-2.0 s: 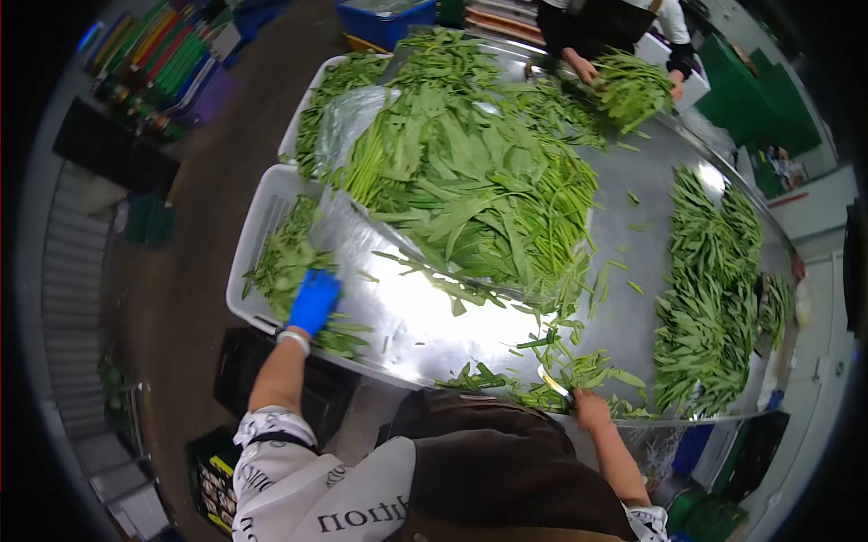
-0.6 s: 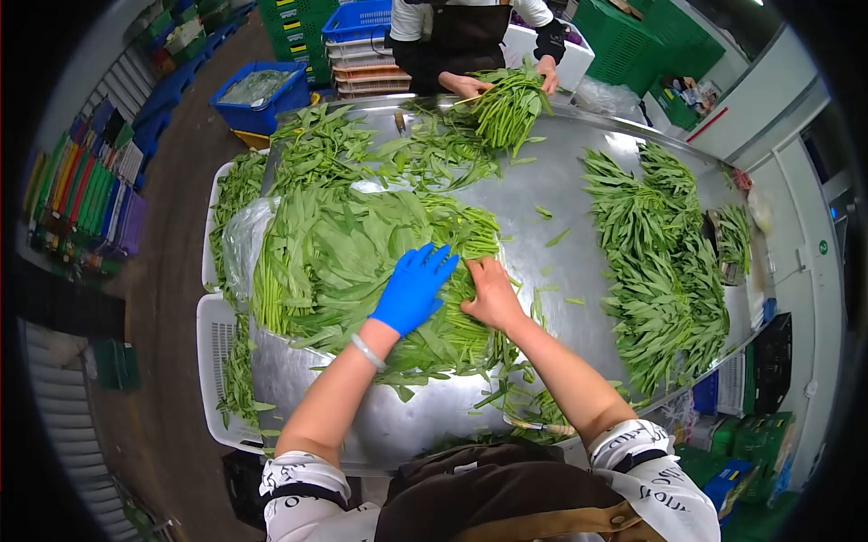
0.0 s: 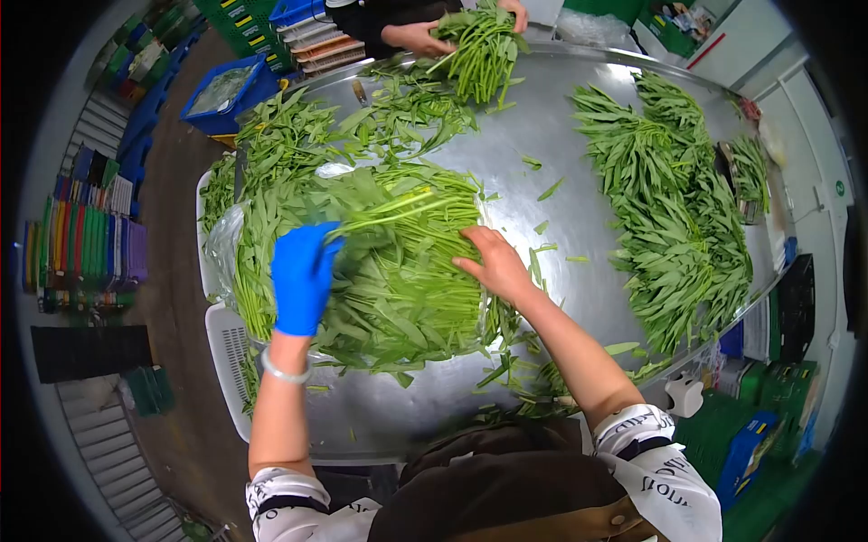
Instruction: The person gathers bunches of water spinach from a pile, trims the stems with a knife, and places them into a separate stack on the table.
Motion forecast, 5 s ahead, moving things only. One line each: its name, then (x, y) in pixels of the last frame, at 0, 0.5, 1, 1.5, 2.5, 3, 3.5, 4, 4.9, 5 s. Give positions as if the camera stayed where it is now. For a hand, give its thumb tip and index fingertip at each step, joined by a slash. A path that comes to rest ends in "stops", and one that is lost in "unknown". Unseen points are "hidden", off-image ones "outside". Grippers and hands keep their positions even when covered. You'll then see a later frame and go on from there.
bunch of water spinach: (414, 264) (414, 264) (424, 253) (386, 232) (395, 293) (365, 280) (357, 306) (276, 351) (322, 440) (318, 437)
few water spinach stalks: (373, 214) (280, 331) hidden hidden hidden hidden hidden hidden hidden hidden
left hand: (337, 246)/(335, 226) (282, 337)/(280, 316) (420, 251)/(429, 223) (399, 228)/(404, 206) (414, 310)/(424, 264) (380, 299)/(368, 247) (368, 293)/(367, 262) (192, 384)/(171, 341) (320, 462)/(309, 410) (316, 452)/(307, 406)
right hand: (460, 263)/(465, 232) (454, 270)/(456, 230) (446, 269)/(445, 235) (464, 276)/(467, 239) (457, 316)/(458, 277) (421, 303)/(421, 283) (413, 280)/(397, 241) (427, 274)/(418, 239) (535, 389)/(524, 375) (582, 370)/(579, 363)

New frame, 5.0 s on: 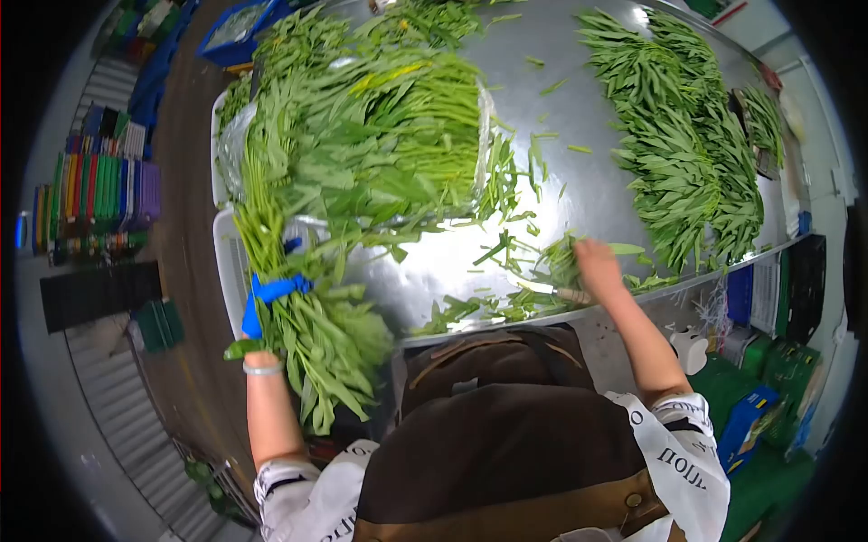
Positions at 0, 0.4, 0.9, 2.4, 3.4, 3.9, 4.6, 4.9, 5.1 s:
small knife with wooden handle: (555, 290) (555, 290) (531, 297) (485, 301) hidden hidden hidden hidden hidden
bunch of water spinach: (305, 314) (330, 292) (333, 297) (359, 300) (481, 313) (487, 289) (480, 276) (497, 277) (478, 288)
left hand: (287, 283)/(289, 242) (239, 271)/(243, 229) (251, 274)/(259, 234) (349, 277)/(332, 259) (438, 278)/(445, 264) (445, 306)/(458, 292) (448, 286)/(450, 270) (391, 269)/(394, 255) (428, 288)/(428, 265)
right hand: (584, 259)/(580, 250) (610, 274)/(606, 262) (564, 299)/(562, 288) (530, 299)/(530, 281) (511, 368)/(499, 301) (515, 333)/(513, 288) (542, 323)/(516, 267) (557, 315)/(533, 258) (541, 326)/(504, 277)

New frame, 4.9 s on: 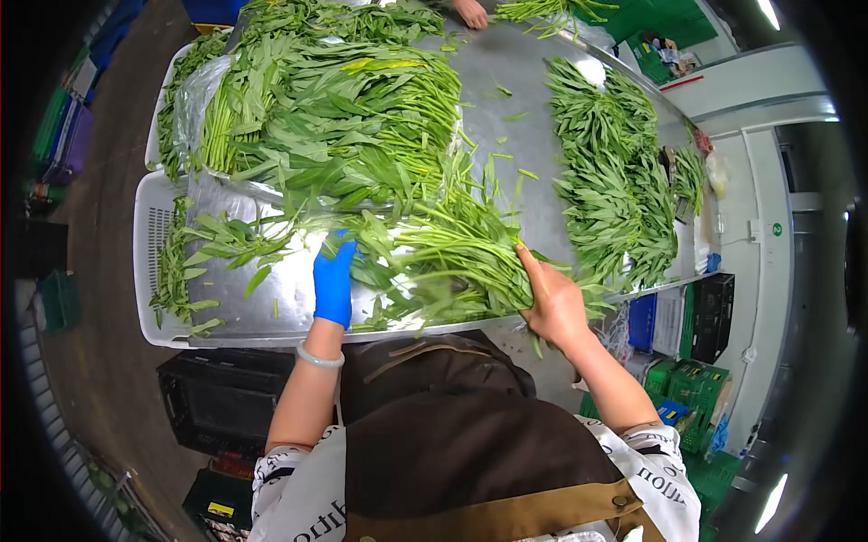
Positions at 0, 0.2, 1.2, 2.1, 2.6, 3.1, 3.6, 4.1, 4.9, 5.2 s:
bunch of water spinach: (477, 264) (459, 272) (470, 303) (464, 307) (465, 295) (484, 274) (469, 281) (466, 270) (438, 268) (458, 276)
left hand: (361, 249)/(364, 236) (407, 270)/(406, 248) (417, 273)/(419, 247) (339, 231)/(337, 218) (359, 255)/(345, 203) (289, 219)/(302, 202) (285, 210)/(287, 192) (255, 205)/(263, 184) (352, 229)/(365, 235) (268, 225)/(278, 224)
right hand: (527, 303)/(520, 246) (511, 313)/(493, 260) (524, 324)/(491, 302) (519, 321)/(491, 303) (521, 314)/(493, 292) (530, 306)/(533, 249) (503, 316)/(501, 262) (498, 312)/(498, 261) (470, 306)/(471, 251) (491, 310)/(483, 263)

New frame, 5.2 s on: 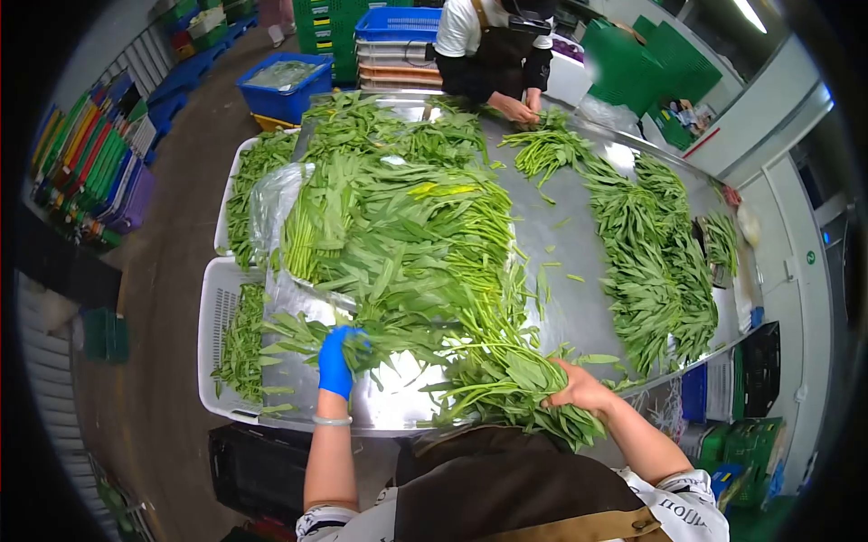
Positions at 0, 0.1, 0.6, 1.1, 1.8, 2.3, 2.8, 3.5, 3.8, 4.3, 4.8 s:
bunch of water spinach: (518, 379) (525, 377) (542, 370) (536, 369) (524, 385) (520, 392) (524, 395) (524, 393) (535, 391) (551, 393) (557, 387)
left hand: (354, 333)/(362, 333) (391, 372)/(388, 347) (446, 241)/(445, 231) (449, 360)/(456, 345) (431, 340)/(432, 332) (442, 348)/(447, 338) (483, 389)/(478, 382) (490, 386)/(489, 384) (385, 331)/(396, 333) (407, 333)/(419, 320) (444, 364)/(452, 361)
right hand: (546, 406)/(539, 367) (552, 403)/(544, 368) (567, 400)/(560, 375) (560, 398)/(546, 371) (553, 423)/(541, 390) (551, 429)/(537, 396) (552, 435)/(537, 400) (547, 434)/(535, 395) (567, 432)/(552, 394) (581, 428)/(564, 394) (581, 418)/(565, 388)

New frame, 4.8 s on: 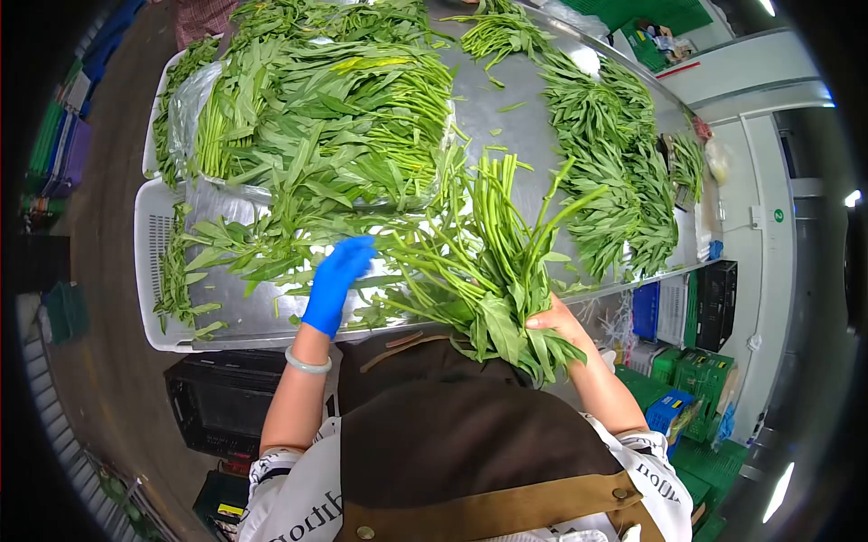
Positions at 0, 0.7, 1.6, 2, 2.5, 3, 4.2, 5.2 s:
bunch of water spinach: (499, 282) (494, 277) (474, 275) (503, 258) (430, 261) (407, 261) (556, 198) (533, 192)
left hand: (361, 252)/(372, 249) (308, 238)/(302, 239) (317, 215)/(319, 205) (291, 251)/(272, 231) (422, 229)/(434, 212) (407, 241)/(420, 212) (478, 305)/(494, 280) (354, 313)/(351, 314)
right hand: (528, 322)/(509, 285) (519, 319)/(503, 283) (496, 314)/(481, 279) (522, 300)/(501, 263) (435, 319)/(456, 255) (469, 210)/(487, 184) (565, 272)/(558, 260) (562, 260)/(558, 248)

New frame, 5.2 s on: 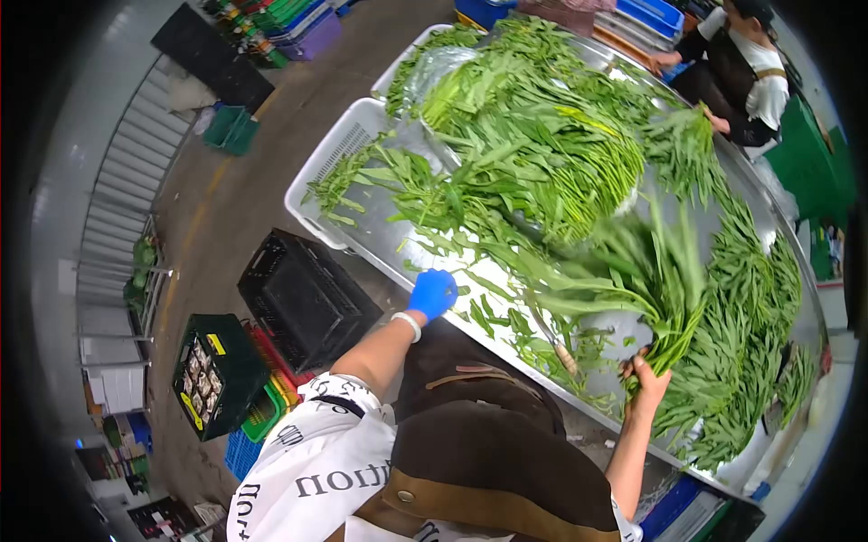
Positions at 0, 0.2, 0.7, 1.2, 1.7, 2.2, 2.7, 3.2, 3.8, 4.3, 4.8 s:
bunch of water spinach: (651, 285) (685, 287) (648, 304) (616, 304) (623, 305) (726, 323) (660, 318) (649, 321) (709, 355) (681, 336) (697, 343)
small bunch of water spinach: hidden hidden hidden hidden hidden (633, 280) (634, 279) (621, 277) (647, 258) (671, 265) (644, 259)
left hand: (455, 294)/(452, 293) (456, 295)/(452, 292) (522, 311)/(525, 306) (579, 322)/(582, 329) (591, 331)/(597, 333) (609, 327)/(612, 319) (611, 327)/(619, 327) (600, 326)/(599, 328) (640, 285)/(642, 282) (656, 325)/(656, 315) (621, 300)/(621, 292)
right hand: (639, 359)/(643, 350) (637, 349)/(638, 347) (614, 343)/(618, 342) (597, 347)/(587, 345) (612, 353)/(602, 354) (697, 355)/(683, 352) (629, 337)/(617, 341) (613, 349)/(610, 345) (673, 357)/(673, 355) (639, 344)/(640, 342) (659, 350)/(658, 349)

